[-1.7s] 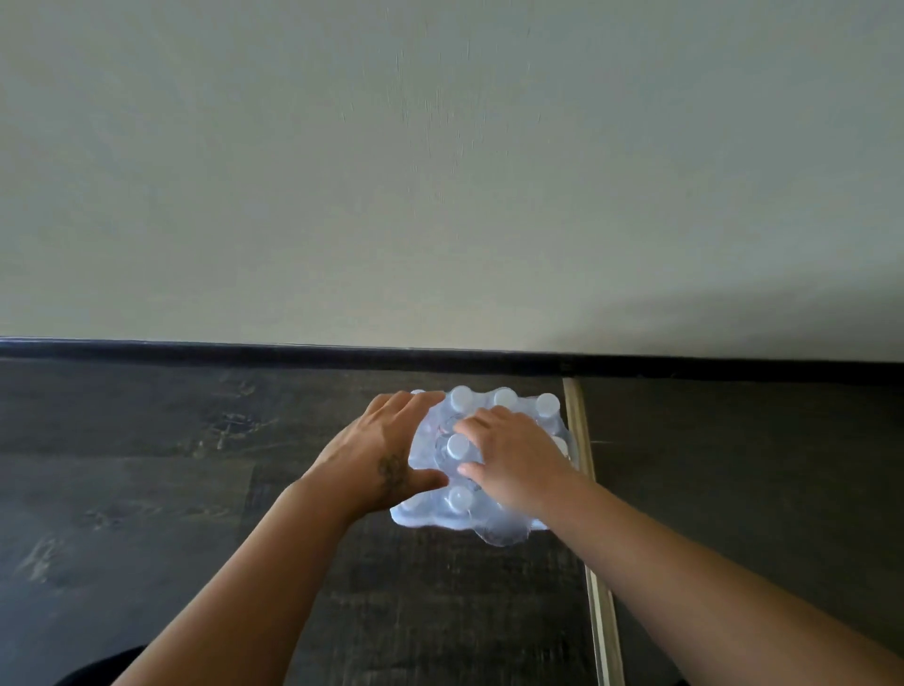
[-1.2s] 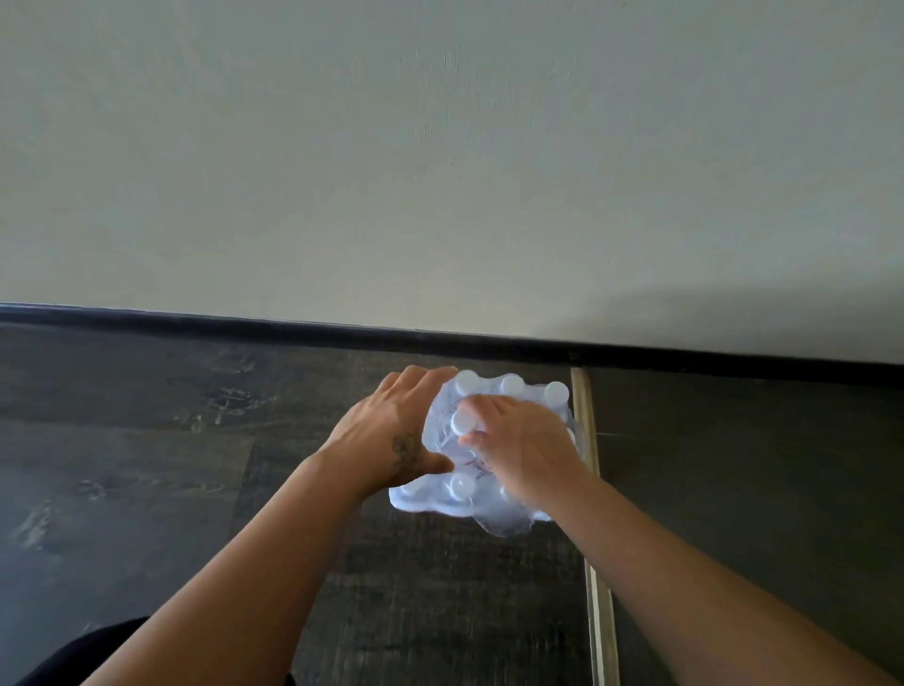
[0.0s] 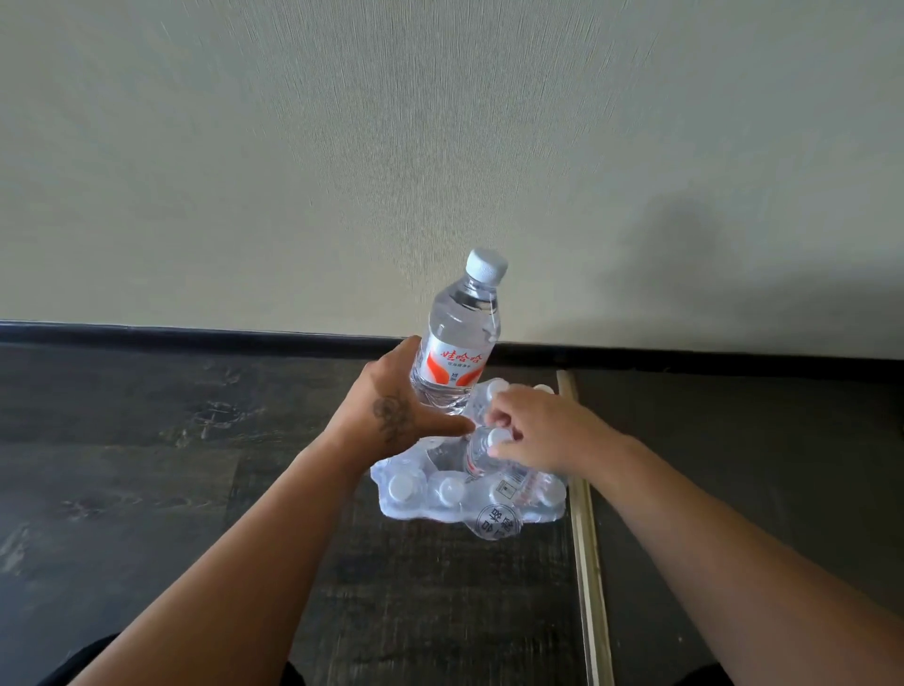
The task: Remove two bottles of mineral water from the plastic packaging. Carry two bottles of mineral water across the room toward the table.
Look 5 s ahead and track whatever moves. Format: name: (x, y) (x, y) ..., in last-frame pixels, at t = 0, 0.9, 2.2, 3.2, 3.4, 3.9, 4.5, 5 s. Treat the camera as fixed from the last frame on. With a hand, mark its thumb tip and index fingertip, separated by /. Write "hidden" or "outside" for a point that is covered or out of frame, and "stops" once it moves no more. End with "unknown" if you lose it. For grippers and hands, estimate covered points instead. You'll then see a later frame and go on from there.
clear water bottle with white cap and red-white label: (458, 344) (447, 319) (454, 314) (287, 178) hidden hidden hidden hidden
clear water bottle with white cap and red-white label: (486, 451) (515, 375) (512, 352) (597, 262) hidden hidden hidden hidden
left hand: (471, 423)/(447, 361) (466, 406)/(434, 342) (481, 402)/(451, 343) (425, 366)/(391, 329) unknown
right hand: (490, 447)/(493, 430) (541, 345)/(545, 324) (488, 402)/(496, 331) (569, 358)/(540, 310) unknown

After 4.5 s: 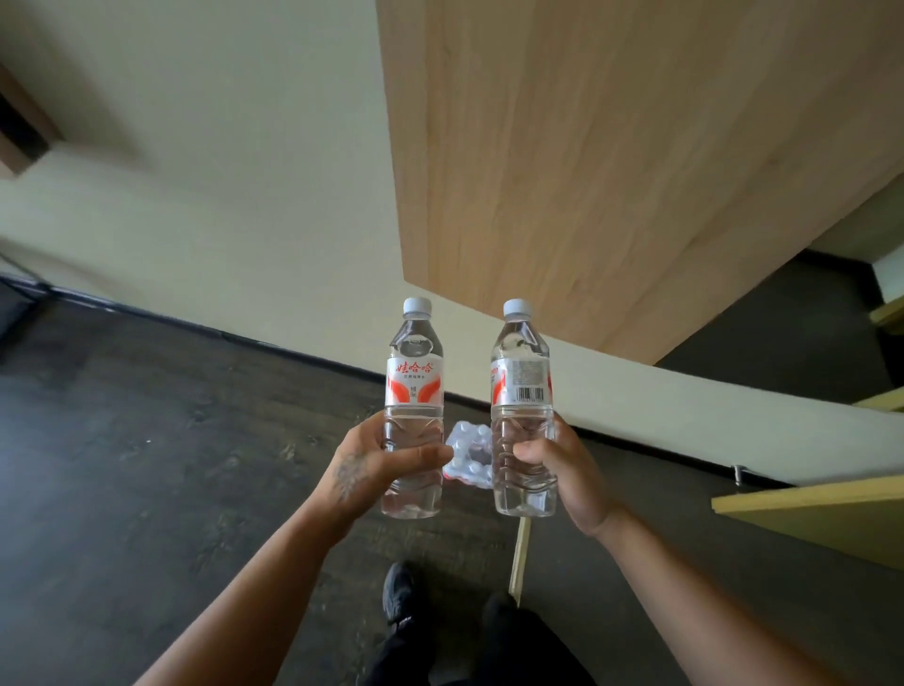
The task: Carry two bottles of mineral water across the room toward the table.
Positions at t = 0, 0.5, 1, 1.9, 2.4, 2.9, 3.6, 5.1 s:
clear water bottle with white cap and red-white label: (414, 409) (247, 566) outside outside outside outside outside outside
clear water bottle with white cap and red-white label: (523, 410) (355, 471) (168, 611) outside outside outside outside outside
left hand: (445, 450)/(435, 430) (325, 577)/(289, 555) outside outside outside outside outside outside
right hand: (511, 448)/(498, 418) (371, 510)/(347, 495) (198, 663)/(183, 620) outside outside outside outside outside

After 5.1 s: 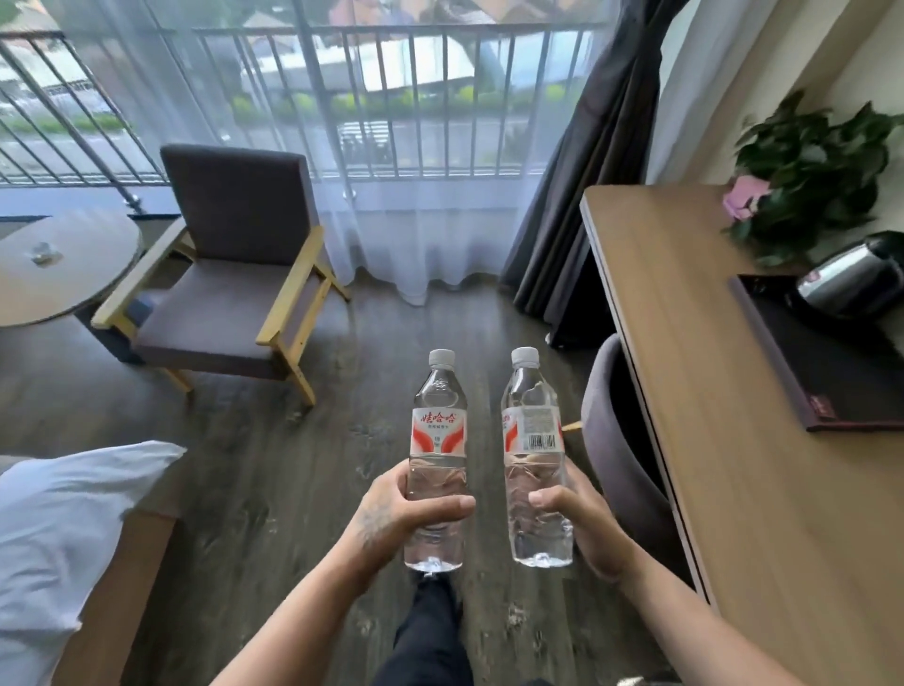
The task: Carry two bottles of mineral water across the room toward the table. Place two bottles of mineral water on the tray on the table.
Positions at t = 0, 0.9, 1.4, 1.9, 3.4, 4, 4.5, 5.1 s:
clear water bottle with white cap and red-white label: (438, 463) (483, 155) (533, 117) (624, 146) (776, 273) outside outside outside
clear water bottle with white cap and red-white label: (535, 460) (535, 166) (579, 134) (662, 160) (817, 305) outside outside outside
left hand: (472, 513)/(461, 479) (506, 165)/(496, 166) (550, 128)/(545, 131) (621, 151)/(617, 169) (771, 276)/(760, 293) outside outside outside
right hand: (526, 498)/(516, 459) (529, 172)/(523, 188) (572, 137)/(565, 157) (640, 173)/(647, 188) (773, 310)/(785, 317) outside outside outside

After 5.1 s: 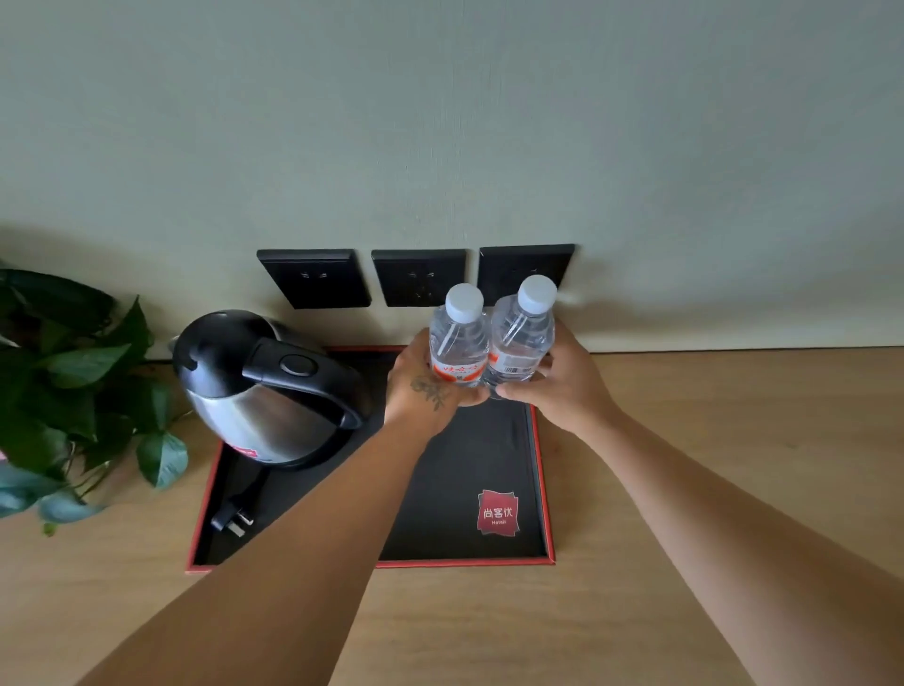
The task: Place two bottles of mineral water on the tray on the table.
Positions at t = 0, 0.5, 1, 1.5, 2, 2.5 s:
clear water bottle with white cap and red-white label: (518, 339) (513, 340) (508, 353) stops
left hand: (491, 391)/(454, 345) (498, 375)/(436, 307) (448, 325)/(453, 289) (446, 320)/(447, 283) (455, 327)/(454, 299) (455, 323)/(454, 283)
right hand: (501, 398)/(514, 335) (566, 356)/(555, 309) (543, 302)/(510, 285) (508, 306)/(539, 282) (519, 313)/(534, 288) (520, 311)/(537, 287)

